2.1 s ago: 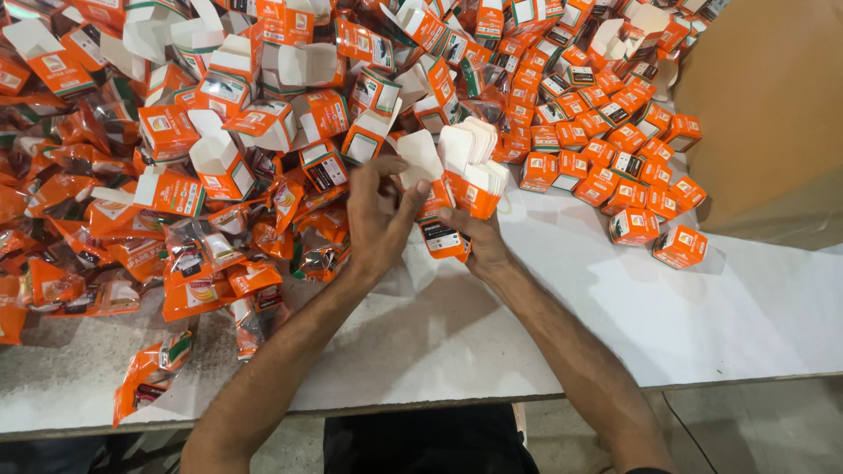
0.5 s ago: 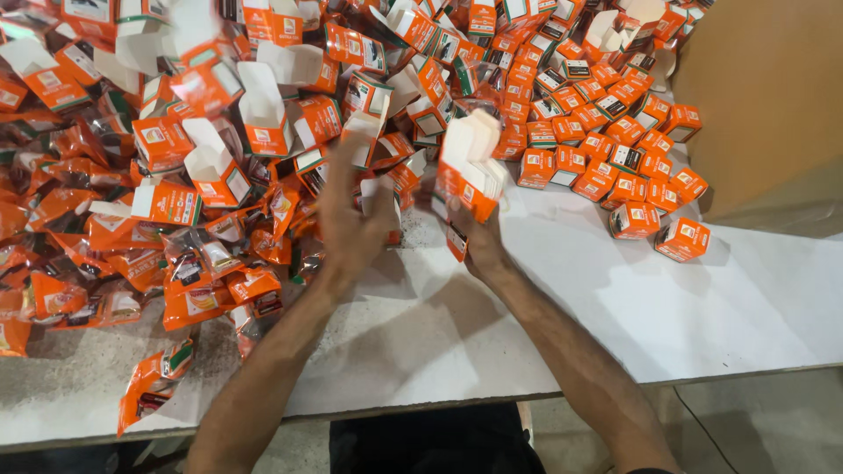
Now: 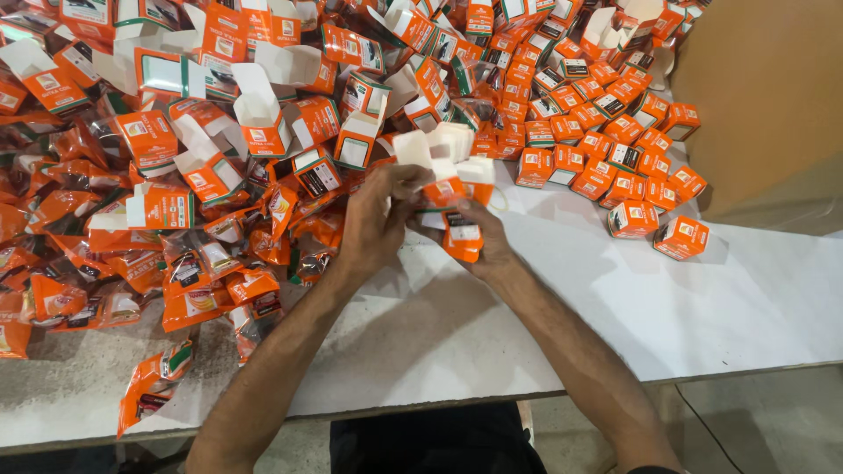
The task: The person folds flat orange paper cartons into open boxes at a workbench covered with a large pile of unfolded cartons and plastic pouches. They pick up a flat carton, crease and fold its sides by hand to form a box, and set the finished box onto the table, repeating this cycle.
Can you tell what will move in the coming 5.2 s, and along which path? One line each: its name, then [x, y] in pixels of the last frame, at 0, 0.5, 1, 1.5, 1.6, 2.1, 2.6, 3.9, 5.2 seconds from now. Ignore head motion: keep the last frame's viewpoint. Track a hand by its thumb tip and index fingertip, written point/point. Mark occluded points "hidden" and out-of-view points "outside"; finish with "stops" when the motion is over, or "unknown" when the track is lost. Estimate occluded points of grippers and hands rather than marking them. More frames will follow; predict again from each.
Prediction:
stack of flat orange cartons: [464, 174] [456, 181] [468, 176] [469, 174] [469, 177] [460, 186] [453, 187] [472, 172] [454, 188]
orange paper carton: [445, 200] [433, 207] [428, 199] [433, 213] [434, 216] [428, 198] hidden hidden hidden
orange paper carton: hidden hidden hidden hidden hidden hidden hidden [434, 213] [30, 76]
left hand: [407, 199]/[408, 189] [428, 198]/[406, 188] [418, 188]/[416, 202] [409, 188]/[418, 185] [415, 191]/[413, 182] [424, 196]/[409, 194] [416, 203]/[422, 168] [411, 187]/[421, 178] [418, 211]/[419, 201]
right hand: [460, 196]/[429, 183] [446, 203]/[421, 188] [432, 220]/[437, 174] [437, 222]/[437, 177] [437, 220]/[437, 179] [422, 228]/[453, 169] [440, 211]/[426, 191] [438, 214]/[440, 178] [444, 209]/[417, 202]

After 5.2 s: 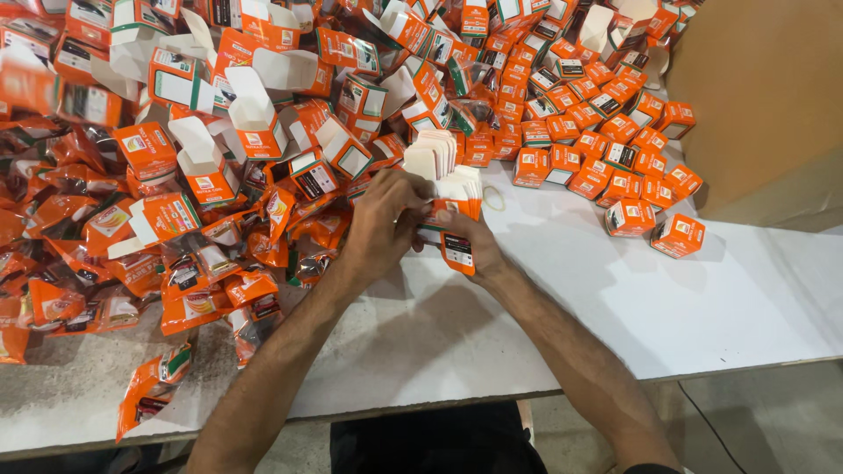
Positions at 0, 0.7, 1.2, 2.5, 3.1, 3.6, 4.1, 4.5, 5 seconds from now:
stack of flat orange cartons: [452, 188] [466, 183] [471, 176] [462, 176] [469, 178] [467, 178] [470, 176] [482, 170] [452, 192]
orange paper carton: [26, 82] [93, 180] stops
orange paper carton: hidden [425, 199] [434, 219] [70, 101] [62, 133] stops
orange paper carton: hidden hidden hidden [451, 219] [433, 198] [431, 219] [442, 226] [234, 33] hidden
left hand: [416, 212]/[416, 202] [413, 185]/[412, 207] [421, 196]/[419, 184] [423, 204]/[412, 200] [402, 182]/[415, 199] [412, 194]/[422, 182] [424, 198]/[424, 198] [334, 163]/[315, 131] [424, 211]/[424, 198]
right hand: [441, 210]/[415, 203] [417, 227]/[432, 182] [442, 214]/[440, 181] [458, 199]/[427, 196] [424, 218]/[432, 188] [432, 225]/[435, 182] [449, 205]/[444, 179] [439, 203]/[452, 159] [442, 219]/[420, 208]

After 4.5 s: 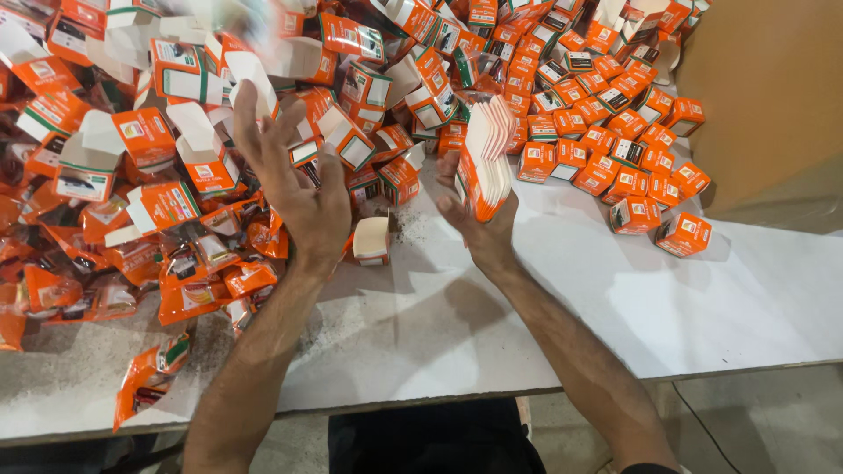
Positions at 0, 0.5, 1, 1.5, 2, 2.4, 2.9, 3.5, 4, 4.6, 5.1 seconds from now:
stack of flat orange cartons: [486, 165] [455, 186] [470, 168] [465, 179] [476, 165] [476, 172] [460, 178] [459, 172] [466, 183] [476, 167] [470, 169]
orange paper carton: hidden hidden hidden hidden hidden hidden hidden [433, 222] [425, 196] [441, 216] hidden
left hand: [335, 154]/[316, 121] [426, 205]/[426, 191] [420, 195]/[403, 163] [412, 186]/[405, 160] [418, 186]/[428, 186] [430, 195]/[410, 196] [429, 192]/[424, 152] [421, 196]/[413, 167] [402, 181]/[395, 160] [412, 183]/[425, 187] [379, 164]/[345, 123]
right hand: [441, 197]/[456, 153] [444, 214]/[422, 202] [448, 202]/[439, 177] [417, 230]/[427, 181] [457, 197]/[449, 173] [429, 214]/[438, 188] [456, 207]/[425, 183] [444, 212]/[437, 181] [419, 227]/[436, 180] [450, 200]/[448, 171] [450, 200]/[438, 171]

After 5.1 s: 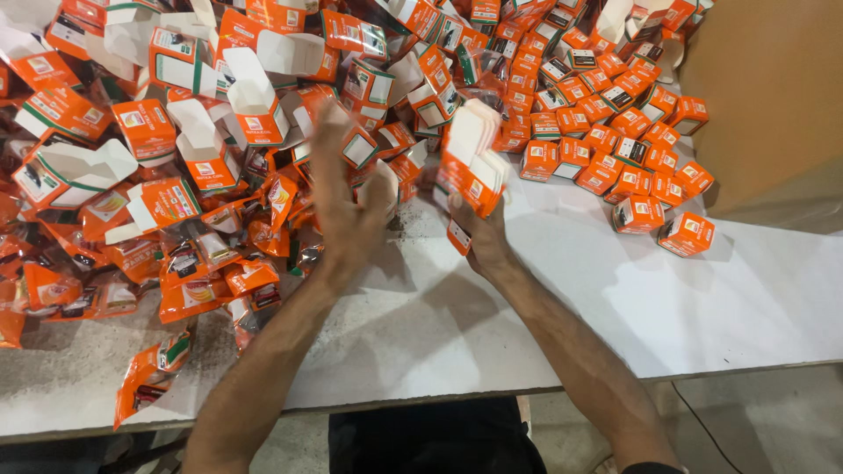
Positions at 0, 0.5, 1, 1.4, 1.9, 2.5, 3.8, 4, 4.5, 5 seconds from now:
orange paper carton: hidden [451, 207] [443, 205] [430, 188] [440, 213] [431, 194] [65, 88] stops
orange paper carton: hidden hidden hidden hidden hidden hidden [431, 187] [430, 200] [443, 212] hidden
left hand: [380, 162]/[347, 121] [414, 201]/[414, 191] [434, 195]/[434, 190] [415, 186]/[412, 199] [415, 188]/[423, 176] [431, 188]/[400, 197] [419, 185]/[419, 205] [412, 188]/[396, 162] [416, 182]/[426, 176] [363, 171]/[316, 119]
right hand: [452, 199]/[439, 169] [466, 194]/[437, 184] [446, 198]/[440, 173] [438, 218]/[440, 170] [447, 209]/[439, 173] [424, 221]/[444, 170] [423, 222]/[441, 167] [420, 231]/[440, 170] [449, 203]/[447, 168] [439, 211]/[432, 166]

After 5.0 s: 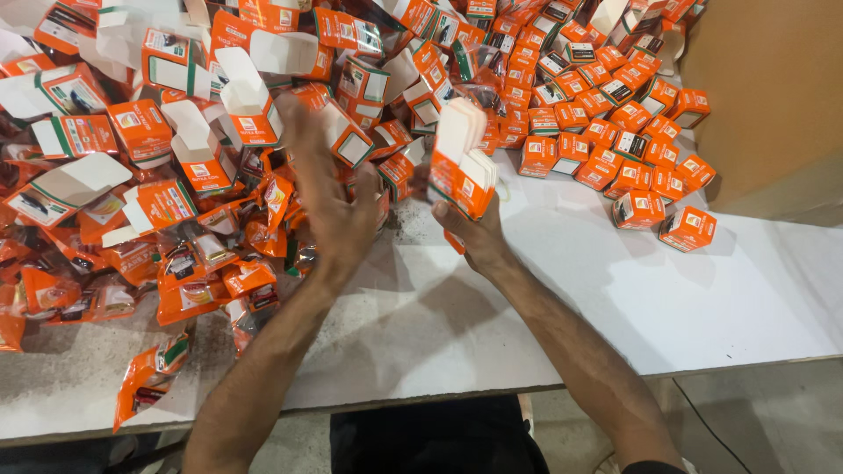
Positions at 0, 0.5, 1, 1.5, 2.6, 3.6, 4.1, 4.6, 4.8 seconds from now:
stack of flat orange cartons: [462, 165] [471, 160] [461, 172] [467, 162] [448, 182] [469, 167] [476, 162] [461, 166] [449, 184]
orange paper carton: hidden [452, 200] [430, 189] [438, 211] hidden hidden hidden hidden hidden
orange paper carton: hidden hidden hidden hidden hidden [429, 201] [444, 211] hidden hidden
left hand: [360, 170]/[312, 118] [415, 193]/[415, 185] [416, 182]/[418, 198] [417, 188]/[415, 176] [426, 201]/[424, 190] [408, 170]/[414, 155] [422, 187]/[429, 191] [416, 175]/[410, 131] [428, 194]/[426, 181]
right hand: [438, 209]/[430, 164] [466, 195]/[438, 180] [418, 221]/[432, 176] [441, 204]/[442, 168] [443, 210]/[425, 192] [432, 212]/[444, 166] [451, 191]/[450, 168] [450, 204]/[442, 161] [435, 215]/[419, 193]

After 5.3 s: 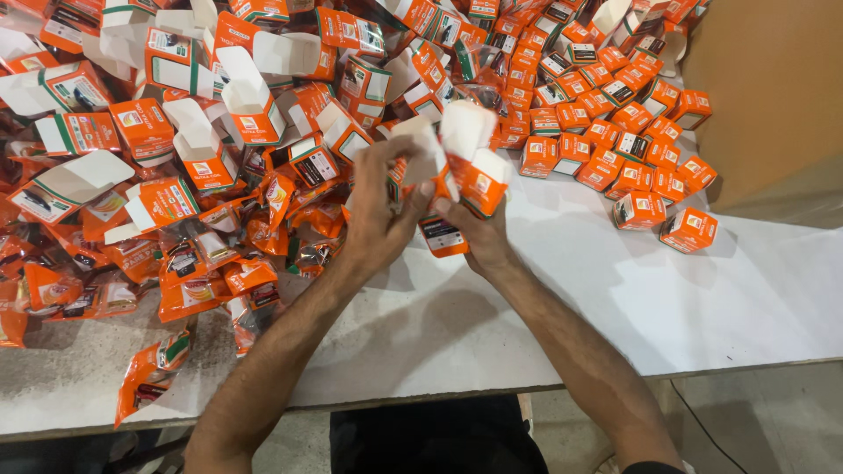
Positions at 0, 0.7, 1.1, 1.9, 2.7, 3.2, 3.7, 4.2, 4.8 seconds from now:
stack of flat orange cartons: [476, 161] [471, 163] [483, 161] [449, 190] [476, 163] [478, 162] [479, 168] [454, 174] [458, 171]
orange paper carton: hidden hidden hidden hidden [439, 190] [443, 206] [444, 198] hidden hidden
left hand: [422, 188]/[404, 152] [424, 187]/[424, 177] [428, 186]/[428, 189] [423, 194]/[424, 169] [425, 185]/[420, 176] [417, 180]/[426, 166] [438, 191]/[422, 187] [424, 186]/[419, 143] [417, 193]/[409, 155]
right hand: [441, 204]/[443, 171] [446, 202]/[447, 164] [454, 196]/[454, 167] [437, 215]/[421, 195] [441, 204]/[448, 162] [447, 204]/[452, 163] [434, 204]/[444, 173] [453, 205]/[430, 175] [431, 213]/[429, 173]

